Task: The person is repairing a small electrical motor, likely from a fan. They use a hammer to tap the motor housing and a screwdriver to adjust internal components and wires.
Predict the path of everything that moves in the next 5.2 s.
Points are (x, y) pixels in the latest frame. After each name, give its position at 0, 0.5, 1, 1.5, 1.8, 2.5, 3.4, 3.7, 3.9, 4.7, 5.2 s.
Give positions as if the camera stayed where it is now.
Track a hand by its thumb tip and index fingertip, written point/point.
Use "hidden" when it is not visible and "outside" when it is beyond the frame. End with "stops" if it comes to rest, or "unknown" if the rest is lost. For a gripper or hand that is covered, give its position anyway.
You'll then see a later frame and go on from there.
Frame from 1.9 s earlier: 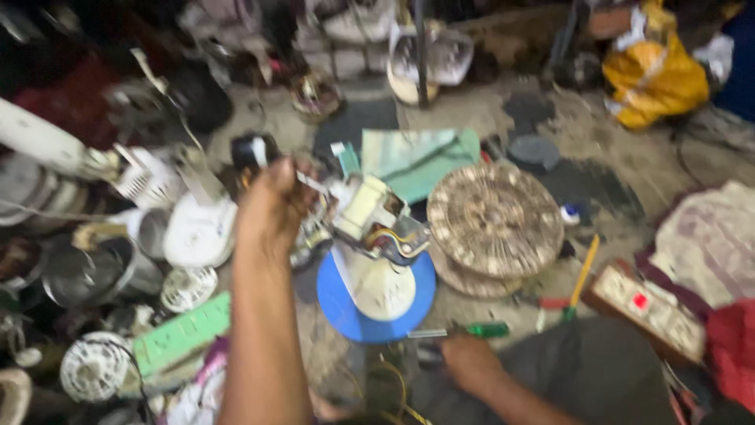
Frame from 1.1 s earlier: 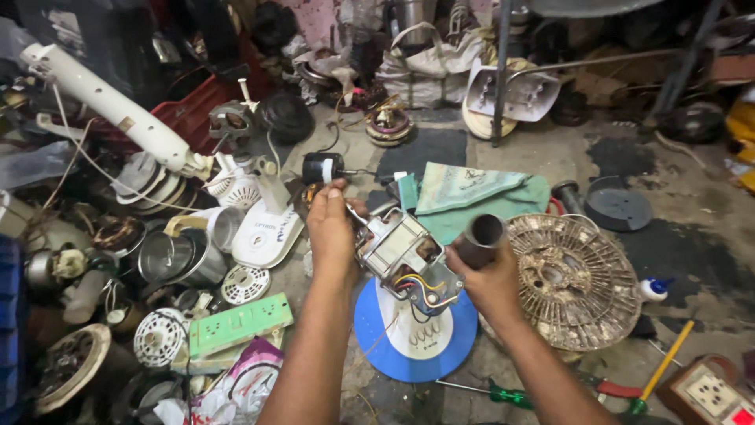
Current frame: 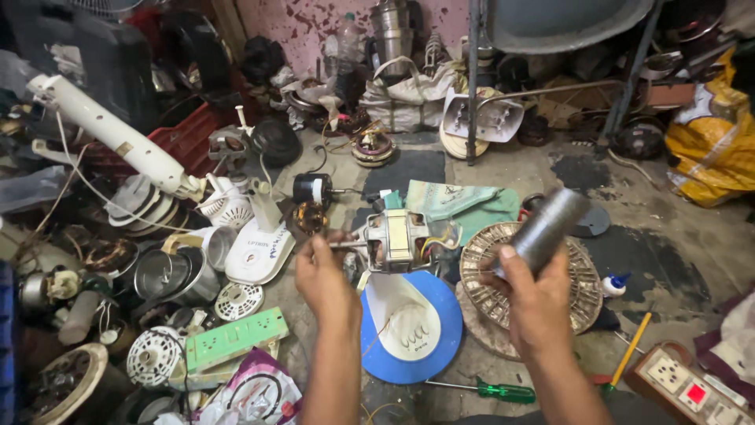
table fan with exposed motor and blue base: (399, 283) (392, 290) (409, 294) (401, 285) (393, 283) (380, 288) (403, 267) (402, 272) (402, 267) (399, 272) (388, 265)
short steel pipe: (543, 234) (442, 216) (527, 251) (489, 235) (473, 219) (479, 218) (465, 282) (436, 278) (447, 270) (466, 274) (419, 251)
left hand: (316, 240)/(323, 236) (323, 258)/(328, 253) (332, 248)/(339, 247) (328, 247)/(330, 242) (322, 242)/(324, 249) (324, 242)/(335, 240) (361, 255)/(365, 247) (358, 258)/(363, 247) (349, 256)/(354, 249) (348, 246)/(353, 239) (319, 245)/(329, 234)
right hand: (502, 257)/(523, 236) (455, 232)/(471, 190) (524, 262)/(550, 233) (472, 244)/(482, 235) (454, 232)/(470, 216) (446, 241)/(473, 213) (468, 287)/(465, 284) (463, 279)/(454, 285) (460, 278)/(450, 288) (456, 278)/(461, 276) (440, 250)/(420, 259)

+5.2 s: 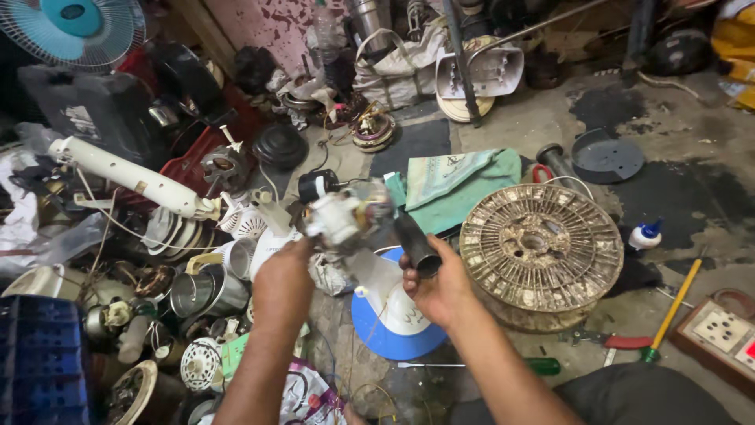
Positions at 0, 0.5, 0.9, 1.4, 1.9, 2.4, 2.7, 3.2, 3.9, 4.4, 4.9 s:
table fan with exposed motor and blue base: (375, 266) (321, 260) (297, 263) (310, 260) (324, 265) (324, 271) (334, 275) (321, 278) (331, 279) (352, 277) (358, 283)
short steel pipe: (414, 243) (353, 242) (323, 240) (348, 205) (340, 225) (369, 235) (358, 255) (358, 257) (344, 203) (387, 196) (404, 200)
left hand: (301, 258)/(310, 245) (244, 277)/(244, 272) (226, 284)/(228, 280) (233, 278)/(227, 280) (249, 269)/(252, 269) (256, 273)/(252, 273) (267, 270)/(279, 277) (253, 287)/(245, 277) (269, 269)/(268, 269) (304, 271)/(310, 266) (314, 275)/(314, 271)
right hand: (435, 239)/(417, 251) (371, 239)/(360, 258) (348, 240)/(339, 254) (363, 211)/(364, 210) (333, 251)/(348, 235) (362, 262)/(381, 247) (356, 267)/(371, 249) (345, 274)/(365, 252) (352, 221)/(358, 199) (393, 211)/(396, 195) (405, 213)/(407, 196)

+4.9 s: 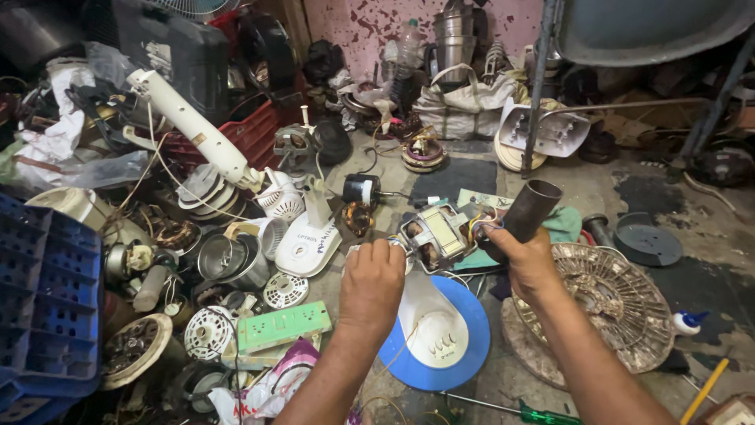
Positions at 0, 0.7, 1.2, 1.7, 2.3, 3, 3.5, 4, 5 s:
table fan with exposed motor and blue base: (427, 286) (439, 304) (433, 288) (429, 298) (430, 286) (430, 286) (435, 286) (431, 287) (427, 287)
short steel pipe: (523, 220) (483, 424) outside stops
left hand: (389, 266)/(391, 262) (460, 245)/(447, 213) (458, 215)/(407, 207) (451, 222)/(446, 211) (443, 222)/(442, 208) stops
right hand: (489, 232)/(491, 216) outside/(497, 413) (449, 267)/(471, 237) (478, 265)/(489, 251) (501, 263)/(477, 289) (483, 269)/(479, 298) (483, 275)/(487, 264) (507, 267)/(490, 276) (483, 280)/(484, 271)

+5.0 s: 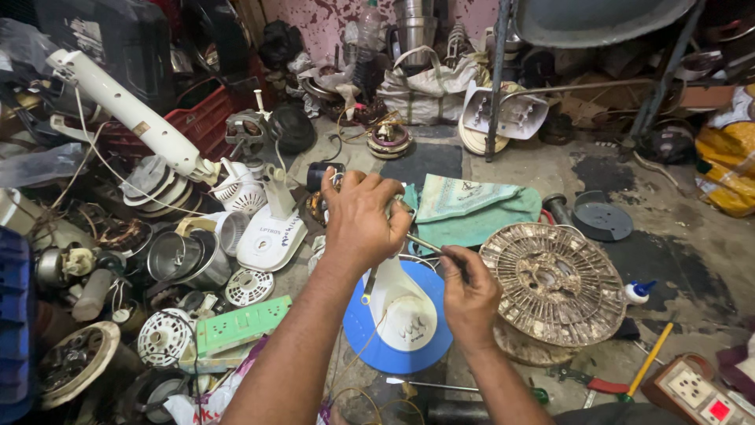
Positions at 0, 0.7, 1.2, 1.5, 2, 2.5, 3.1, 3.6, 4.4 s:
table fan with exposed motor and blue base: (389, 274) (388, 277) (392, 284) (389, 279) (412, 270) (410, 275) (414, 276) (417, 273) (410, 278)
short steel pipe: (458, 412) (458, 412) (458, 412) (458, 412) (457, 411) (456, 411) (492, 363) (499, 360) (499, 360)
left hand: (399, 207)/(399, 195) (397, 207)/(396, 197) (403, 206)/(400, 199) (402, 205)/(400, 196) (413, 236)/(375, 202) (361, 234)/(367, 222) (362, 232)/(363, 231) (372, 230)/(376, 224) (378, 206)/(386, 195)
right hand: (445, 263)/(446, 253) (450, 251)/(445, 259) (454, 252)/(446, 255) (455, 256)/(457, 253) (364, 377)/(366, 360) outside/(465, 396) (488, 379)/(511, 352) (469, 399)/(477, 396) (462, 405)/(461, 394)

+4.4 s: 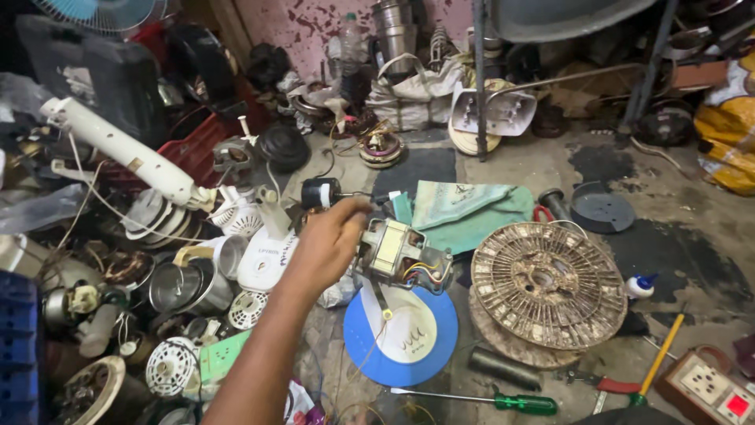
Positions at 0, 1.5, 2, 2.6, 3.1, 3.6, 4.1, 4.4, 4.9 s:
small yellow screwdriver: hidden (455, 272) (448, 266) (445, 262) (448, 263) (448, 264) (438, 266) (449, 272) (440, 258)
left hand: (357, 226)/(365, 213) (386, 227)/(391, 227) (386, 229)/(391, 230) (387, 230)/(391, 229) (390, 231)/(392, 232) (389, 232)/(393, 232) (393, 236)/(393, 235) stops
right hand: (469, 418)/(468, 406) (446, 274)/(440, 254) (440, 273)/(434, 253) (440, 268)/(430, 251) (453, 264)/(447, 252) (448, 279)/(444, 268) (445, 271)/(436, 263) (457, 262)/(442, 270) (451, 268)/(434, 251)

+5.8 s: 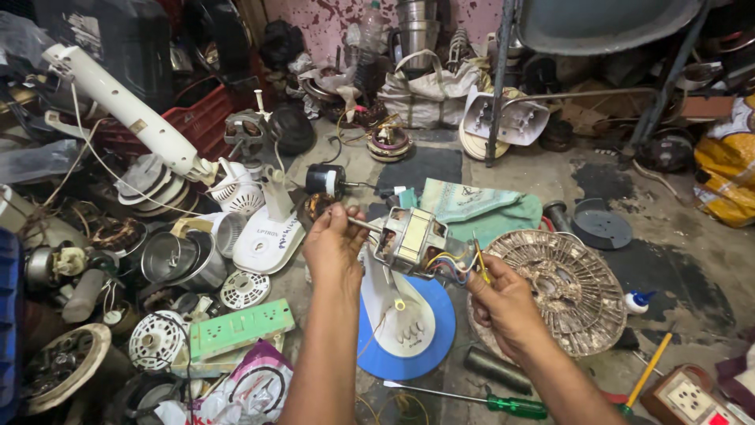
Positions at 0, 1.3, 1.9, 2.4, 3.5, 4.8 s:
table fan with exposed motor and blue base: (401, 281) (403, 265) (372, 246) (369, 244) (363, 245) (340, 251)
small yellow screwdriver: (481, 262) (449, 283) (400, 230) (398, 229) (395, 221) (384, 223)
left hand: (336, 205)/(338, 206) (415, 194)/(406, 180) (337, 152)/(336, 150) (329, 151)/(330, 149) (322, 147)/(323, 146) (313, 154)/(320, 152)
right hand: (467, 274)/(465, 261) (454, 295)/(455, 287) (393, 237)/(397, 229) (393, 235)/(397, 223) (393, 226)/(395, 214) (388, 223)/(400, 228)

